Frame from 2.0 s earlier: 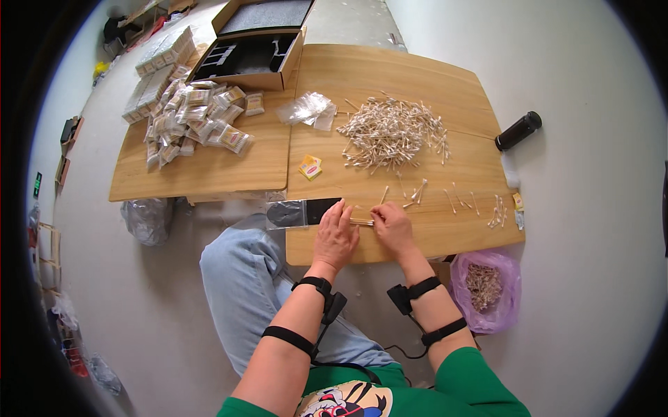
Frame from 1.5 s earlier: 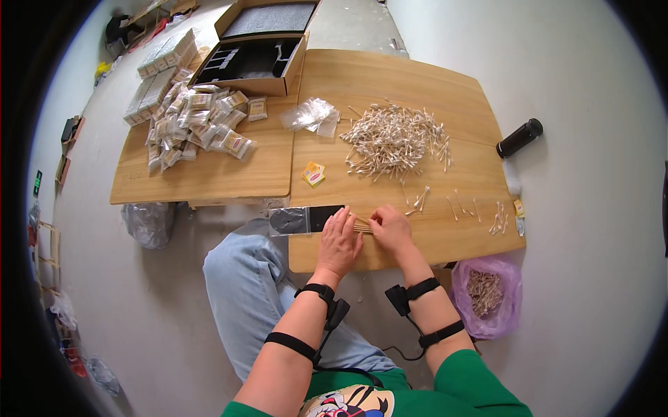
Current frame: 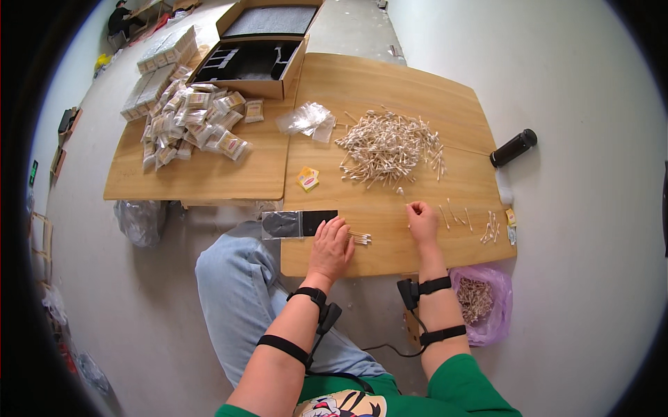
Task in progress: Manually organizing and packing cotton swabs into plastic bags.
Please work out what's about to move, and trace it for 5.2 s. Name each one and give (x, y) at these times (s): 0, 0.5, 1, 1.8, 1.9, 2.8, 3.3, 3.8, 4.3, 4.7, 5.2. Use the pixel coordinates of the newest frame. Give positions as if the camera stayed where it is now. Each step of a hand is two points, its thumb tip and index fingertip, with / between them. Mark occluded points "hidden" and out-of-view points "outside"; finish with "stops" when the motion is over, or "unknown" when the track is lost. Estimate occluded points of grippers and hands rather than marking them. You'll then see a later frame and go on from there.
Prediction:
wooden cotton swab: (411, 206) (362, 223) (362, 225) hidden hidden hidden hidden hidden hidden hidden hidden
wooden cotton swab: hidden (378, 204) (411, 215) (444, 208) (457, 209) hidden hidden hidden hidden hidden hidden
left hand: (352, 240)/(348, 226) (348, 236)/(344, 222) (355, 237)/(353, 216) (350, 238)/(346, 220) (349, 239)/(344, 220) (340, 234)/(327, 211) (351, 253)/(349, 235) (276, 216)/(289, 211) (213, 245)/(230, 239) (209, 241)/(225, 235) (230, 231)/(249, 226)
right hand: (404, 206)/(407, 207) (381, 211)/(383, 212) (370, 227)/(374, 226) (442, 218)/(446, 218) (455, 220)/(458, 220) (396, 233)/(411, 223) (389, 245)/(405, 223) (391, 245)/(404, 222) (398, 244)/(411, 230) (371, 245)/(393, 236) (354, 262)/(377, 243)

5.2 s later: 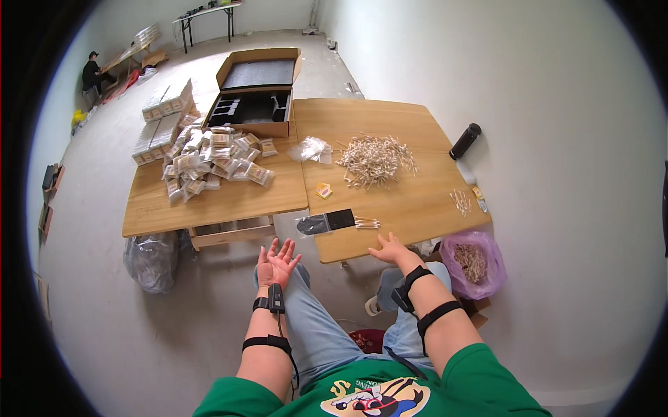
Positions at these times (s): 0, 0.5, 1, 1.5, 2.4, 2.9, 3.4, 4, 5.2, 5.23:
left hand: (262, 245)/(276, 239) (263, 245)/(276, 240) (287, 259)/(299, 255) (305, 274)/(316, 269) (315, 260)/(327, 257) (364, 238)/(360, 209) (366, 235)/(364, 208) (352, 217)/(357, 200) (354, 207)/(354, 198) (354, 206)/(354, 198)
right hand: (367, 250)/(380, 235) (365, 260)/(372, 237) (366, 268)/(368, 243) (370, 266)/(373, 241) (377, 267)/(381, 245) (381, 222)/(383, 215) (376, 206)/(381, 190) (379, 214)/(373, 208) stops

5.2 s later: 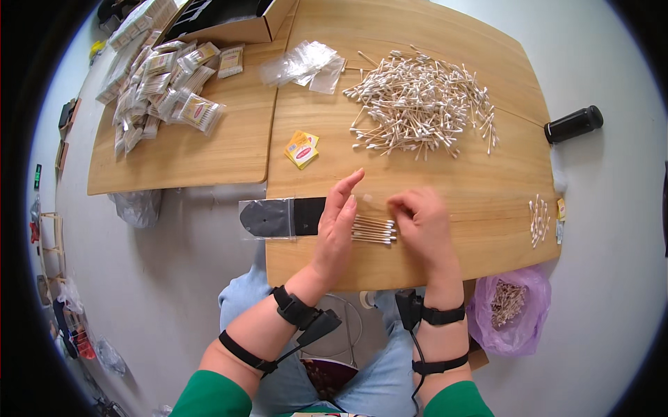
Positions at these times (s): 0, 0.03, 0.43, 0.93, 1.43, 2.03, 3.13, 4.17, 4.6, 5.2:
wooden cotton swab: hidden hidden hidden hidden hidden hidden (398, 177) (386, 204) (375, 208) hidden
wooden cotton swab: hidden hidden hidden hidden hidden hidden hidden (405, 185) (382, 199) hidden
wooden cotton swab: hidden hidden hidden hidden hidden hidden (392, 169) (392, 169) (392, 169) (378, 193)
left hand: (353, 200)/(361, 177) (353, 201)/(361, 177) (358, 197)/(372, 182) (347, 185)/(361, 175) (364, 191)/(368, 177) (363, 207)/(371, 184) (360, 206)/(369, 202) (368, 202)/(366, 198) (359, 192)/(358, 182) (365, 203)/(361, 200)
right hand: (403, 207)/(400, 197) (399, 210)/(395, 201) (409, 180)/(416, 161) (402, 209)/(401, 201) (395, 210)/(398, 208) (397, 207)/(399, 206) (412, 200)/(412, 194) (412, 194)/(417, 195) (390, 206)/(393, 202) (389, 195)/(393, 186)

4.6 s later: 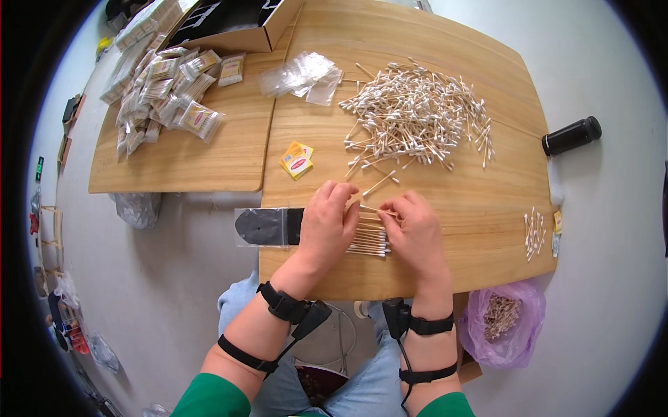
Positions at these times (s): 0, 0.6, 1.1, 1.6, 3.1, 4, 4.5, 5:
wooden cotton swab: (379, 183) (372, 204) (384, 209) (384, 209) (384, 209) (384, 209) hidden hidden
wooden cotton swab: hidden (385, 180) (394, 194) (405, 193) (374, 200) (377, 207) (376, 208) (375, 214)
left hand: (354, 202)/(353, 192) (359, 213)/(355, 210) (353, 201)/(353, 191) (364, 210)/(362, 208) (336, 181)/(333, 183) (364, 203)/(361, 198) stops
right hand: (384, 216)/(387, 213) (384, 205)/(388, 197) (409, 204)/(412, 201) (421, 204)/(424, 202) (397, 207)/(401, 205) (391, 205)/(393, 205) (393, 206)/(405, 200) (406, 205)/(406, 202)

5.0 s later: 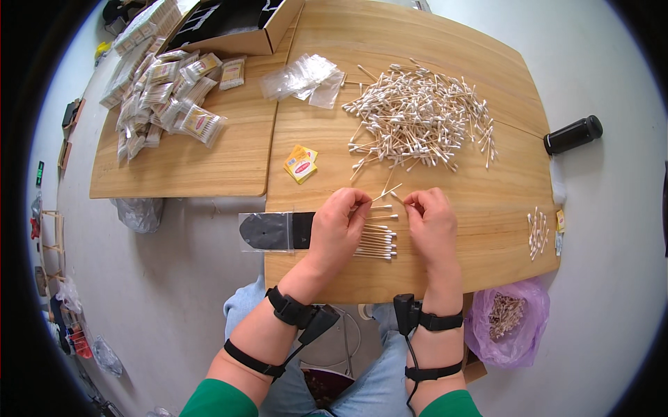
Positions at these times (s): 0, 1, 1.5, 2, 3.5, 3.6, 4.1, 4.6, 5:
wooden cotton swab: (384, 194) (374, 217) hidden hidden hidden hidden hidden hidden hidden
wooden cotton swab: (387, 182) (376, 204) (476, 198) hidden hidden hidden hidden hidden hidden
left hand: (368, 206)/(365, 203) (347, 189)/(345, 184) (366, 211)/(368, 199) (370, 215)/(376, 203) (354, 196)/(383, 185) (353, 195)/(382, 185) (344, 193)/(375, 183) (332, 190)/(365, 179) (345, 201)/(362, 178)
right hand: (410, 207)/(409, 204) (401, 207)/(398, 195) (478, 199)/(476, 199) (476, 213)/(476, 202) (447, 212)/(423, 191) (447, 211)/(422, 191) (429, 212)/(404, 187) (431, 209)/(406, 186) (423, 212)/(402, 186)

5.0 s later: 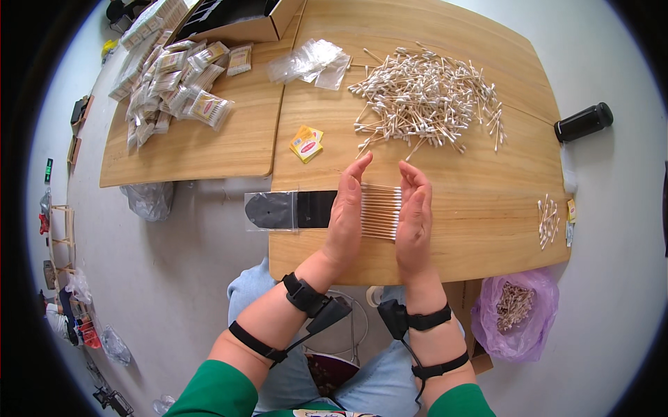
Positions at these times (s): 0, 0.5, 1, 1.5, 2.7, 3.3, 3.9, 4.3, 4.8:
row of cotton swabs: (380, 212) (381, 212) (384, 212) (384, 213) (385, 218) stops
small bunch of cotton swabs: hidden hidden hidden hidden hidden (388, 192) (389, 190) (405, 163) (405, 163)
left hand: (349, 179)/(368, 158) (355, 181)/(364, 157) (384, 209)/(379, 173) (385, 209)/(378, 173) unknown
right hand: (428, 192)/(408, 166) (449, 198)/(425, 179) (411, 226)/(403, 237) (413, 222)/(403, 231) (414, 209)/(404, 211) (413, 201)/(404, 203) (403, 200)/(400, 197) (408, 205)/(411, 189) (383, 235)/(394, 198)

